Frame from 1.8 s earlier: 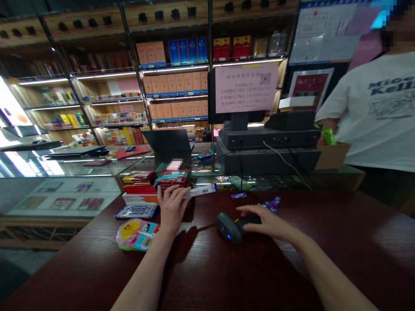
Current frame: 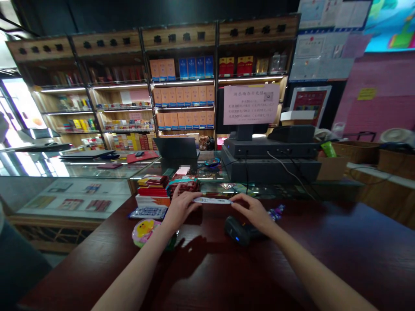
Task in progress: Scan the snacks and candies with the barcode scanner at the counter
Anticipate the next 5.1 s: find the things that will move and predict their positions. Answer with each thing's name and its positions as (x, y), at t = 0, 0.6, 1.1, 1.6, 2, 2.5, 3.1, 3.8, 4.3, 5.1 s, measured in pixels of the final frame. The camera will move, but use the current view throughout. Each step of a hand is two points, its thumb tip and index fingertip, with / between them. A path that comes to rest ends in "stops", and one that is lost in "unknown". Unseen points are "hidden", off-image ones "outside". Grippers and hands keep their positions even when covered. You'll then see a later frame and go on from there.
white and blue snack packet: (213, 200) (181, 202) (168, 205) (156, 209) (154, 211) (154, 209) (152, 211) (152, 213) (151, 211) (148, 211)
left hand: (200, 204)/(202, 195) (168, 205)/(168, 193) (152, 211)/(155, 201) (142, 211)/(145, 203) (141, 214)/(143, 206) (141, 213)/(142, 205) (142, 213)/(143, 209) (144, 218)/(144, 211) (143, 213)/(144, 207) (186, 214)/(189, 203)
right hand: (233, 204)/(231, 203) (197, 199)/(198, 202) (182, 212)/(182, 201) (172, 214)/(171, 208) (168, 215)/(167, 210) (167, 213)/(164, 210) (168, 212)/(163, 211) (167, 212)/(163, 211) (174, 211)/(169, 208) (214, 209)/(207, 201)

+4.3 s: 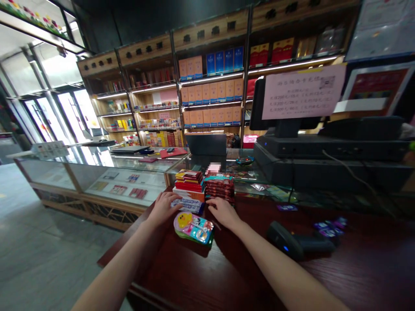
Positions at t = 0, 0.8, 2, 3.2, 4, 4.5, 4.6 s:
small purple candy packet: (287, 207) (287, 207) (290, 207) (275, 204) (262, 212) (256, 206) (255, 203)
left hand: (182, 205)/(182, 200) (225, 211)/(228, 201) (282, 212)/(287, 207) (268, 205)/(273, 201) (250, 213)/(259, 208) (246, 207)/(253, 202) (245, 205)/(251, 200)
right hand: (211, 207)/(205, 204) (258, 211)/(247, 202) (311, 214)/(298, 205) (289, 207)/(283, 202) (274, 213)/(268, 210) (297, 229)/(287, 219) (305, 240)/(290, 225)

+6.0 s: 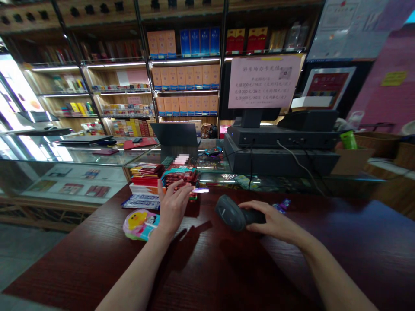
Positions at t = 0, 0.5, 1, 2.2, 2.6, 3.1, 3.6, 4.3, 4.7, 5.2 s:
black barcode scanner: (238, 214) (239, 216) (239, 217) (240, 228) (243, 230) stops
small purple candy packet: (200, 191) (200, 191) (200, 191) (198, 190) (199, 190) (204, 193) (204, 193) (187, 200) (180, 203) (181, 207)
left hand: (191, 193)/(194, 188) (190, 193)/(195, 188) (191, 192)/(195, 187) (188, 192)/(193, 186) (189, 192)/(193, 187) (193, 194)/(197, 190) (194, 196)/(198, 191) (180, 199)/(184, 193) (173, 203)/(178, 197) (175, 205)/(176, 205)
right hand: (247, 228)/(238, 210) (249, 229)/(237, 209) (250, 230)/(238, 211) (254, 242)/(240, 222) (238, 203)/(233, 197) (212, 197)/(212, 190) (212, 197)/(214, 190) (197, 200)/(197, 199) (189, 203)/(189, 203) (190, 208)/(188, 208)

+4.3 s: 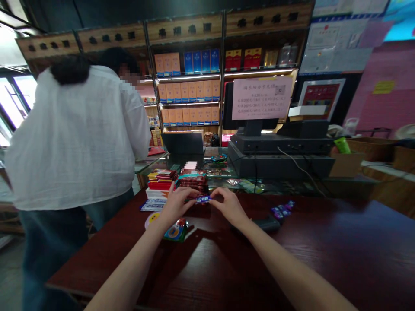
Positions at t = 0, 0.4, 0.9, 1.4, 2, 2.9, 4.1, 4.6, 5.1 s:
small purple candy packet: (203, 200) (196, 203) (196, 208) (195, 209) (192, 208) (193, 207) hidden (192, 206) (192, 206)
left hand: (195, 200)/(199, 194) (189, 204)/(192, 199) (189, 207)/(190, 207) (182, 200)/(188, 202) (178, 205)/(187, 207) (178, 207)/(188, 205) (221, 204)/(229, 193) (253, 202)/(259, 193) (280, 207)/(285, 199)
right hand: (211, 200)/(211, 199) (203, 204)/(203, 204) (202, 209)/(201, 210) (204, 210)/(202, 211) (202, 209)/(198, 211) (201, 213)/(195, 215) (258, 203)/(251, 197) (293, 206)/(285, 199) (302, 208)/(293, 200)

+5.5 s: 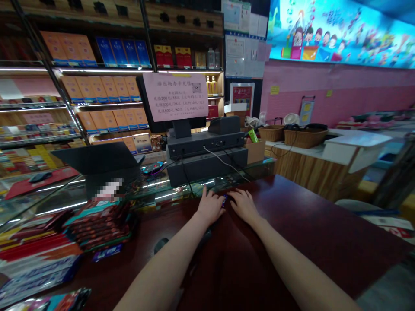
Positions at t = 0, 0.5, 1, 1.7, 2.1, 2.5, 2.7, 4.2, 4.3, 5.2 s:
small purple candy packet: (225, 200) (227, 200) (216, 198) (175, 215) (158, 224) (156, 230) (156, 231) (148, 233) (146, 233) (132, 227)
left hand: (225, 210)/(225, 200) (225, 206)/(226, 199) (212, 203)/(215, 195) (161, 221)/(168, 213) (141, 235)/(151, 223) (139, 245)/(147, 235) (140, 245)/(146, 236) (133, 244)/(137, 239) (131, 243)/(135, 239) (117, 241)/(120, 235)
right hand: (233, 201)/(227, 194) (232, 202)/(226, 195) (227, 201)/(220, 195) (185, 214)/(180, 211) (168, 224)/(164, 220) (163, 230)/(161, 227) (163, 230)/(162, 227) (183, 224)/(179, 219) (186, 226)/(182, 221) (185, 252)/(171, 236)

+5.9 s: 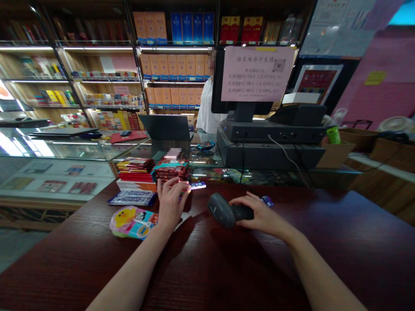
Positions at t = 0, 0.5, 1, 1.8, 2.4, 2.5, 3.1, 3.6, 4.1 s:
black barcode scanner: (229, 212) (229, 219) (231, 223) stops
small purple candy packet: (197, 186) (197, 185) (199, 186) (201, 190) (170, 193) (167, 194) (170, 201) stops
left hand: (189, 191)/(190, 189) (188, 191)/(189, 188) (190, 192)/(191, 189) (191, 194)/(194, 190) (160, 194)/(161, 191) (157, 195)/(159, 193) (155, 200)/(162, 200) stops
right hand: (238, 222)/(229, 207) (239, 231)/(230, 214) (236, 216)/(230, 204) (212, 194)/(209, 188) (180, 197)/(178, 193) (178, 198)/(176, 194) (180, 205)/(178, 202) stops

